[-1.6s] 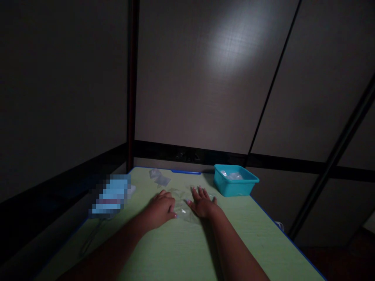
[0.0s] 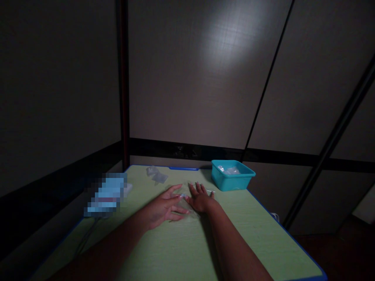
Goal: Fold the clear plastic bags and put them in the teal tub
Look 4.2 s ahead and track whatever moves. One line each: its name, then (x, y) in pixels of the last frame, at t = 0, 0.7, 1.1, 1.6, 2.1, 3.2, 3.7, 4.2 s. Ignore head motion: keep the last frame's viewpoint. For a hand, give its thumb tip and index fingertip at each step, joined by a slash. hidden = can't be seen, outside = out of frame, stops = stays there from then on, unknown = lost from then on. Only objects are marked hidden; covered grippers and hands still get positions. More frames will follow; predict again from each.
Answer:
clear plastic glove-shaped bag: (189, 205) (189, 207) (183, 213) stops
left hand: (183, 196)/(183, 186) (180, 195)/(185, 204) (166, 177)/(172, 183) (174, 213)/(168, 209) (178, 198)/(173, 200) (178, 206)/(172, 203) (171, 208)/(169, 204) (185, 223)/(186, 196)

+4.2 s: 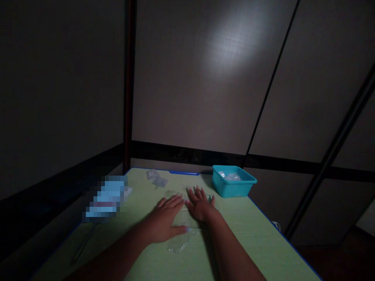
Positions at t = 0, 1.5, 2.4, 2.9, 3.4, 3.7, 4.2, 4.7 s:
clear plastic glove-shaped bag: (185, 218) (183, 221) (176, 223) (182, 219) (183, 222) stops
left hand: (186, 229)/(187, 201) (175, 244)/(177, 200) (177, 215)/(170, 195) (178, 227)/(179, 199) (170, 240)/(179, 204) (175, 232)/(180, 206) (176, 230)/(181, 210) (177, 220)/(179, 206)

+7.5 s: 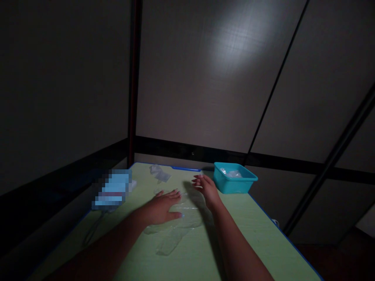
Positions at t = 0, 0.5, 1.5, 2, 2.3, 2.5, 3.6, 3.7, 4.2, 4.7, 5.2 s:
clear plastic glove-shaped bag: (185, 215) (185, 216) (186, 216) (187, 217) (187, 217) (187, 217) (187, 219) (186, 219) (183, 224) (186, 219) (186, 220)
left hand: (181, 217)/(184, 198) (181, 224)/(185, 201) (181, 221)/(187, 202) (182, 222)/(187, 202) (182, 223)/(186, 202) (182, 222)/(186, 202) (184, 215)/(189, 200) stops
right hand: (200, 174)/(195, 177) (200, 180)/(196, 187) (210, 182)/(207, 185) (207, 185)/(209, 191) unknown

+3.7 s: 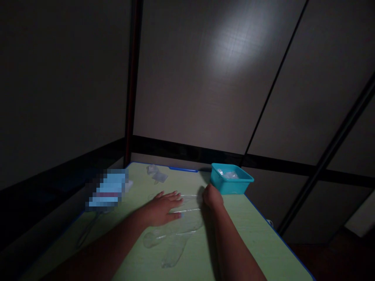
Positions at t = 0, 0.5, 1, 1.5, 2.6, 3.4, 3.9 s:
left hand: (181, 217)/(186, 201) (181, 219)/(186, 203) (180, 220)/(185, 202) (180, 219)/(185, 203) (177, 221)/(182, 202) (177, 208)/(182, 195) (177, 209)/(182, 195)
right hand: (207, 193)/(206, 191) (178, 196)/(177, 187) (187, 199)/(196, 191) (184, 197)/(186, 186) (192, 197)/(197, 187) (191, 190)/(194, 177) outside

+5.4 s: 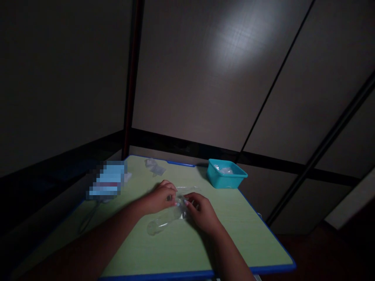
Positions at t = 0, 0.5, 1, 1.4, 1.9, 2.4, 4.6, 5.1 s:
clear plastic glove-shaped bag: (179, 208) (178, 207) (178, 208) (179, 207) (179, 208) (179, 207) (176, 195) (183, 199)
left hand: (177, 204)/(173, 203) (177, 203)/(174, 200) (179, 222)/(187, 192) (179, 214)/(186, 190) (181, 217)/(188, 192) (178, 224)/(182, 190) (178, 210)/(188, 203) (182, 206)/(185, 212)
right hand: (186, 202)/(184, 199) (185, 213)/(188, 217) (187, 210)/(189, 205) (190, 209)/(188, 192) (191, 206)/(192, 192) (192, 204)/(191, 193) unknown

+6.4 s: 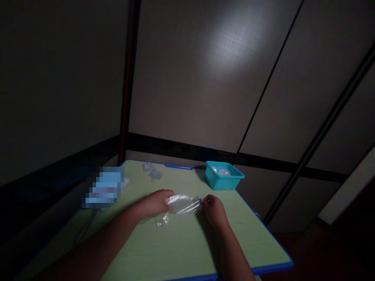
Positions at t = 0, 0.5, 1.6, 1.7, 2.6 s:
left hand: (173, 211)/(177, 204) (171, 207)/(173, 203) (171, 202)/(176, 201) stops

